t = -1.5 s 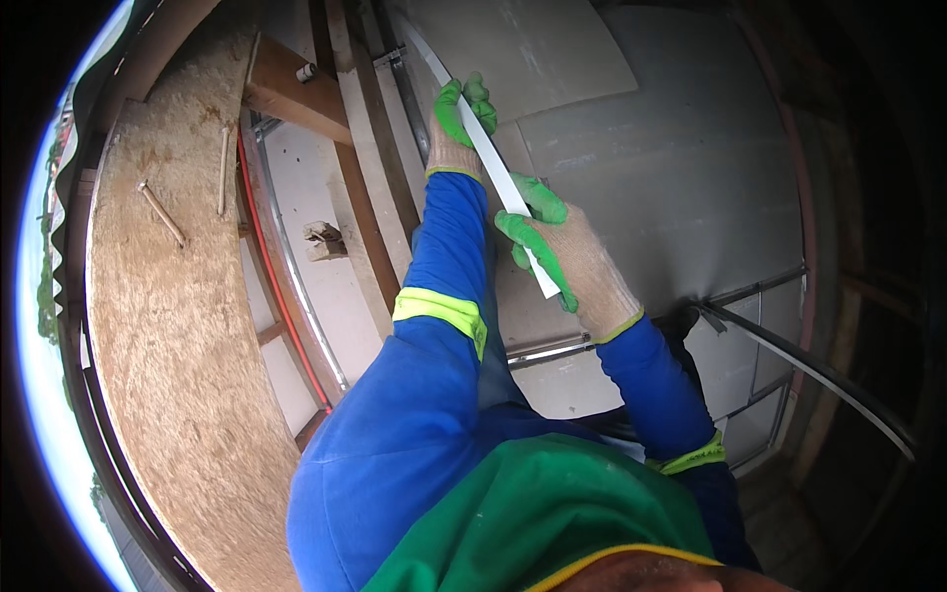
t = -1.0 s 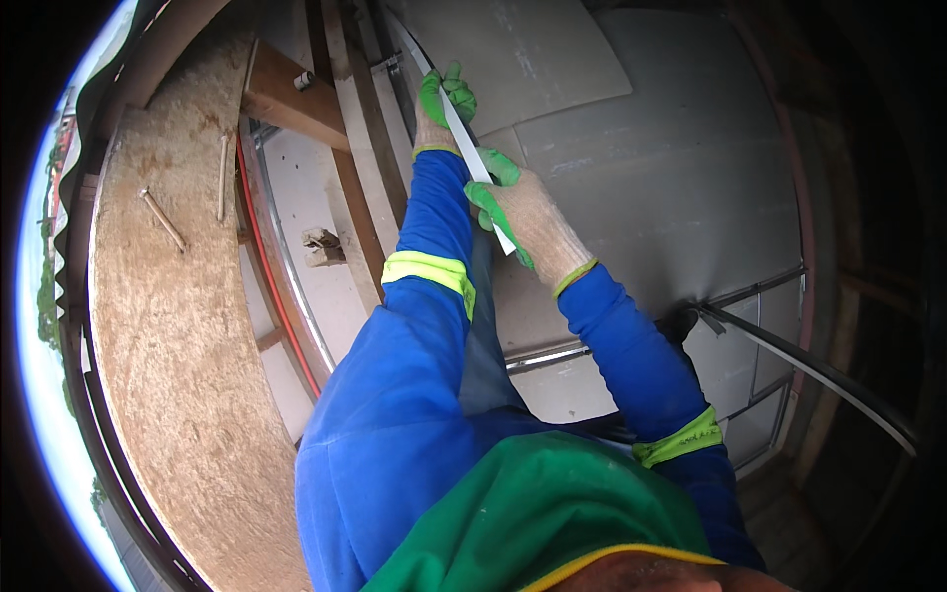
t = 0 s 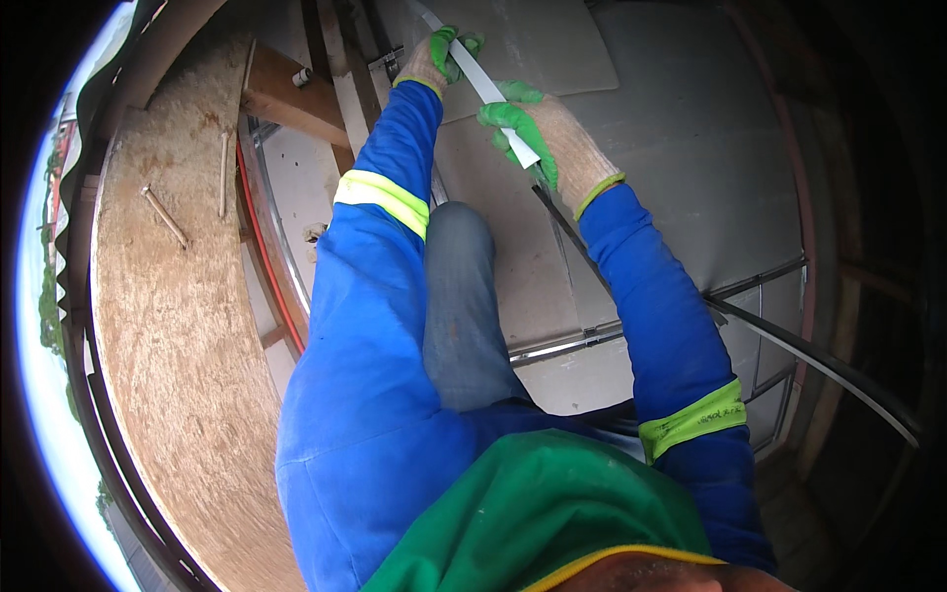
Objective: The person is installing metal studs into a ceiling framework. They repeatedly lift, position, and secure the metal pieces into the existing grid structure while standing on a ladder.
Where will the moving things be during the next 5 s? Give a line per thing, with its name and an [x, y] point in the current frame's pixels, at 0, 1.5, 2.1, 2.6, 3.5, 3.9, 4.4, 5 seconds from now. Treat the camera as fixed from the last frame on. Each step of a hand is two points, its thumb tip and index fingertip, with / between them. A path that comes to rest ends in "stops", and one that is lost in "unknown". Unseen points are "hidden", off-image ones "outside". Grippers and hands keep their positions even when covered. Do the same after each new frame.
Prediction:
long silver metal stud: [465, 62] [512, 138] [553, 188] [600, 266] [567, 216] [534, 174] [562, 225] [578, 207]
loose gray ceiling board: [525, 44] [525, 44] [525, 44] [525, 44] [501, 11] outside outside outside
left hand: [450, 30]/[455, 30] [395, 168]/[385, 141] [402, 169]/[383, 145] [554, 202]/[563, 205] [525, 137]/[530, 145] [517, 126]/[520, 129] [568, 210]/[569, 211] [582, 201]/[584, 201]
right hand: [482, 115]/[485, 98] [583, 284]/[590, 258] [608, 365]/[617, 341] [739, 460]/[743, 446] [670, 445]/[678, 432] [599, 366]/[611, 345] [622, 451]/[633, 429] [606, 438]/[625, 416]

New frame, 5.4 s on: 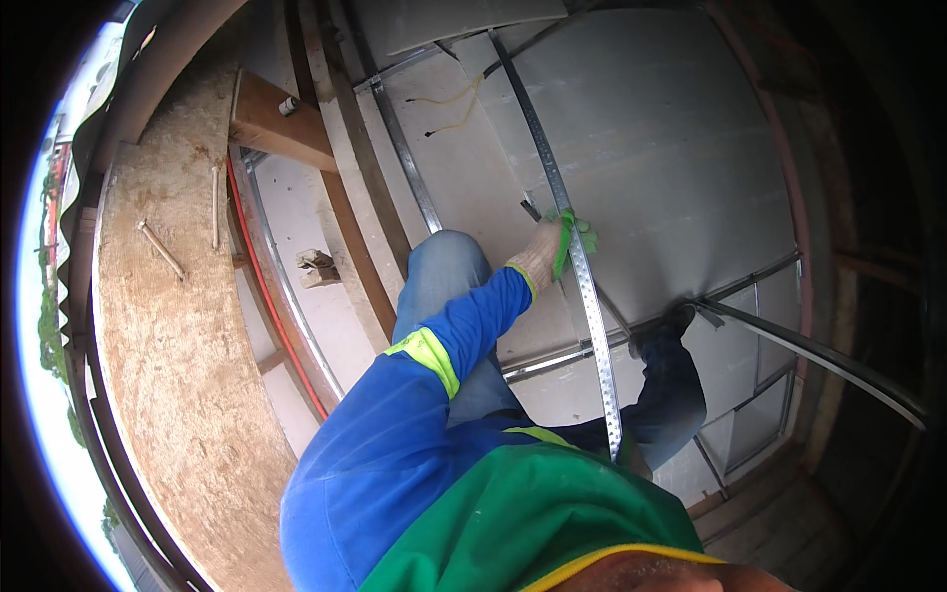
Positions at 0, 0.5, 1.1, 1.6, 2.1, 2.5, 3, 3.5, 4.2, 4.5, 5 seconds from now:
long silver metal stud: [565, 216] [565, 194] [585, 192] [586, 189] [575, 194] [503, 182] [485, 157] [498, 188] [566, 210] [575, 200] [567, 183]
left hand: [571, 214]/[574, 214] [564, 168]/[567, 170] [589, 179]/[591, 179] [598, 208]/[599, 211] [584, 213]/[584, 215] [503, 157]/[503, 162] [473, 104]/[466, 105] [487, 133]/[483, 132] [577, 207]/[576, 209] [586, 201]/[584, 202] [571, 174]/[572, 176]
right hand: [604, 445]/[621, 425] [590, 403]/[607, 380] [606, 401]/[626, 378] [596, 383]/[610, 365] [583, 378]/[598, 358] [580, 374]/[582, 349] [539, 268]/[519, 270] [551, 339]/[542, 328] [602, 429]/[606, 403] [596, 415]/[603, 388] [575, 369]/[587, 345]

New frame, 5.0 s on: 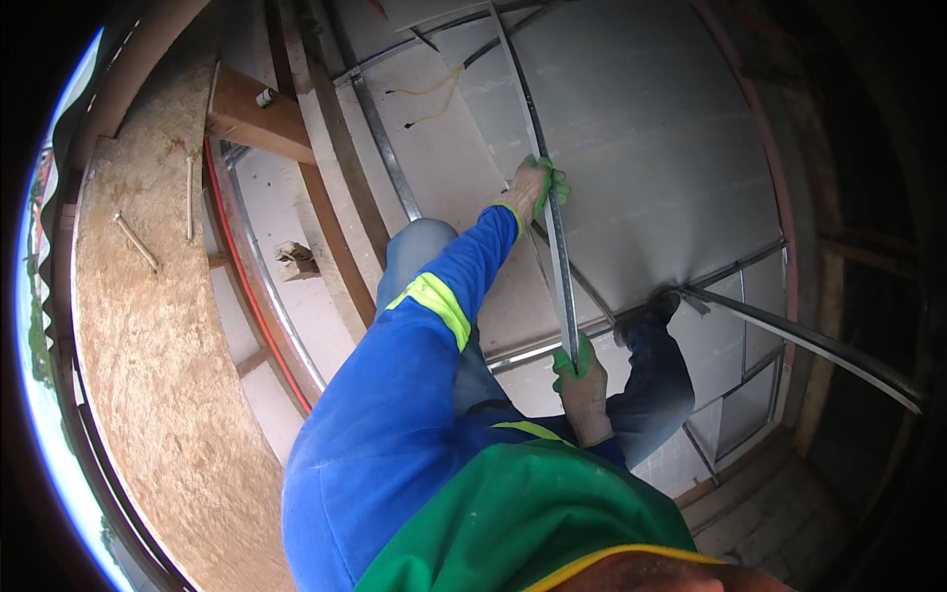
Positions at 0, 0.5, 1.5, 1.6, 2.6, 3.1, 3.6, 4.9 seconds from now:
long silver metal stud: [545, 170] [494, 162] [509, 149] [508, 148] [521, 209] [541, 210] [541, 211] [493, 170]
loose gray ceiling board: [447, 9] [447, 9] outside outside [454, 8] stops
left hand: [549, 162]/[551, 164] [502, 139]/[499, 139] [511, 123]/[507, 126] [510, 126]/[506, 130] [529, 193]/[531, 196] [547, 205]/[550, 207] [547, 210]/[550, 212] [491, 117]/[491, 120]
right hand: [558, 358]/[570, 333] [556, 340]/[557, 314] [557, 288]/[553, 280] [556, 292]/[553, 284] [567, 383]/[571, 348] [591, 403]/[602, 368] [591, 405]/[598, 371] [548, 329]/[533, 305]

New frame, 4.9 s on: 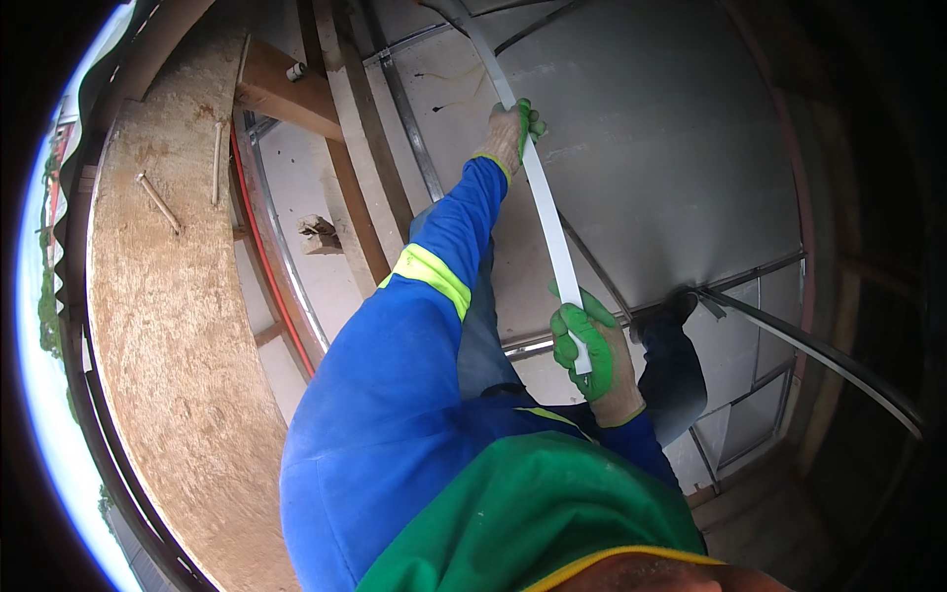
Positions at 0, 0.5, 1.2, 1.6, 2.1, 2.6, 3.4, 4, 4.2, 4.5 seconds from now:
long silver metal stud: [528, 155] [530, 137] [593, 158] [583, 172] [546, 168] [506, 141] [510, 114] [519, 105] [512, 102] [559, 97]
left hand: [528, 104]/[527, 107] [526, 77]/[525, 80] [604, 157]/[601, 160] [589, 170]/[593, 172] [548, 157]/[550, 160] [509, 111]/[505, 111] [522, 95]/[510, 89] [525, 92]/[514, 86] [519, 78]/[511, 75] [561, 70]/[555, 68]
right hand: [573, 316]/[559, 292] [570, 325]/[577, 289] [607, 373]/[629, 339] [618, 384]/[642, 350] [602, 374]/[622, 336] [554, 288]/[547, 274] [548, 210]/[545, 198] [559, 208]/[552, 179] [550, 204]/[545, 176] [562, 213]/[564, 180]

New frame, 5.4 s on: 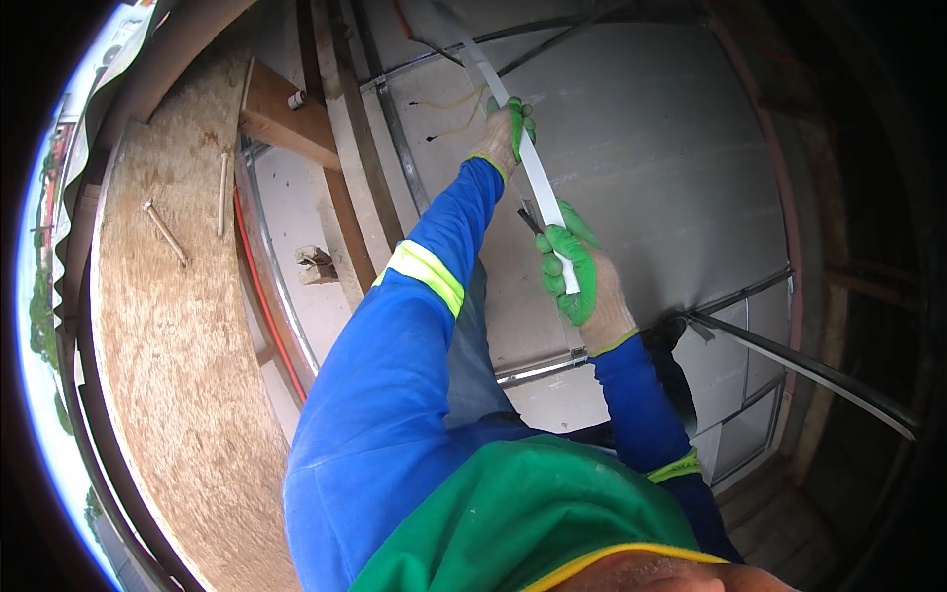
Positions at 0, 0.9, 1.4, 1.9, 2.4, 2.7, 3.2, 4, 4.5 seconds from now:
long silver metal stud: [519, 136] [533, 166] [547, 178] [544, 176] [525, 158] [497, 107] [498, 107] [580, 125] [654, 210]
left hand: [522, 99]/[519, 100] [426, 197]/[410, 169] [394, 203]/[385, 173] [395, 198]/[380, 168] [459, 176]/[436, 146] [516, 110]/[513, 118] [504, 86]/[505, 90] [600, 137]/[594, 133] [674, 304]/[660, 296]
right hand: [554, 233]/[553, 205] [567, 347]/[583, 311] [576, 336]/[582, 312] [577, 337]/[579, 308] [559, 315]/[561, 290] [532, 210]/[527, 204] [528, 191]/[525, 187] [595, 295]/[615, 255] [613, 456]/[622, 432]

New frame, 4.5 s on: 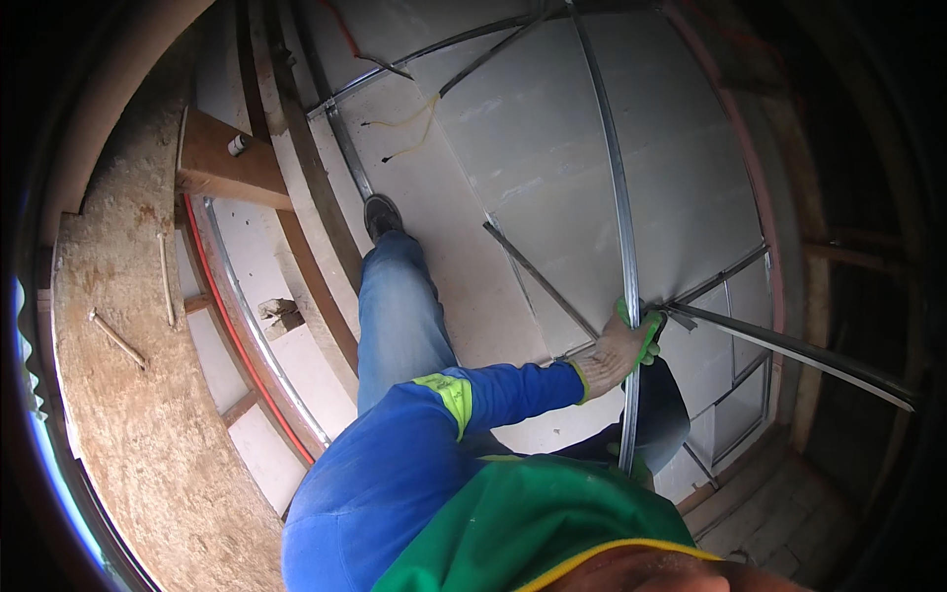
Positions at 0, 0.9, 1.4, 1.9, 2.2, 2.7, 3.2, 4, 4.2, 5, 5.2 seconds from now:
long silver metal stud: [624, 215] [638, 149] [621, 149] [599, 202] [493, 163] [424, 77] [409, 73] [398, 80] [396, 75] [419, 59] [423, 59]
left hand: [654, 310]/[639, 302] [655, 164]/[649, 167] [646, 193]/[631, 186] [616, 218]/[606, 213] [484, 119]/[476, 119] [444, 92]/[433, 87] [422, 85]/[418, 80] [405, 84]/[407, 82] [399, 77]/[403, 75] [430, 52]/[432, 63] [435, 56]/[440, 64]
right hand: [608, 467]/[615, 442] [656, 262]/[671, 225] [636, 291]/[652, 258] [612, 461]/[626, 436] [572, 345]/[568, 319] [465, 162]/[464, 155] [449, 155]/[445, 147] [430, 145]/[422, 135] [422, 141]/[415, 127] [442, 129]/[442, 108] [449, 136]/[448, 113]

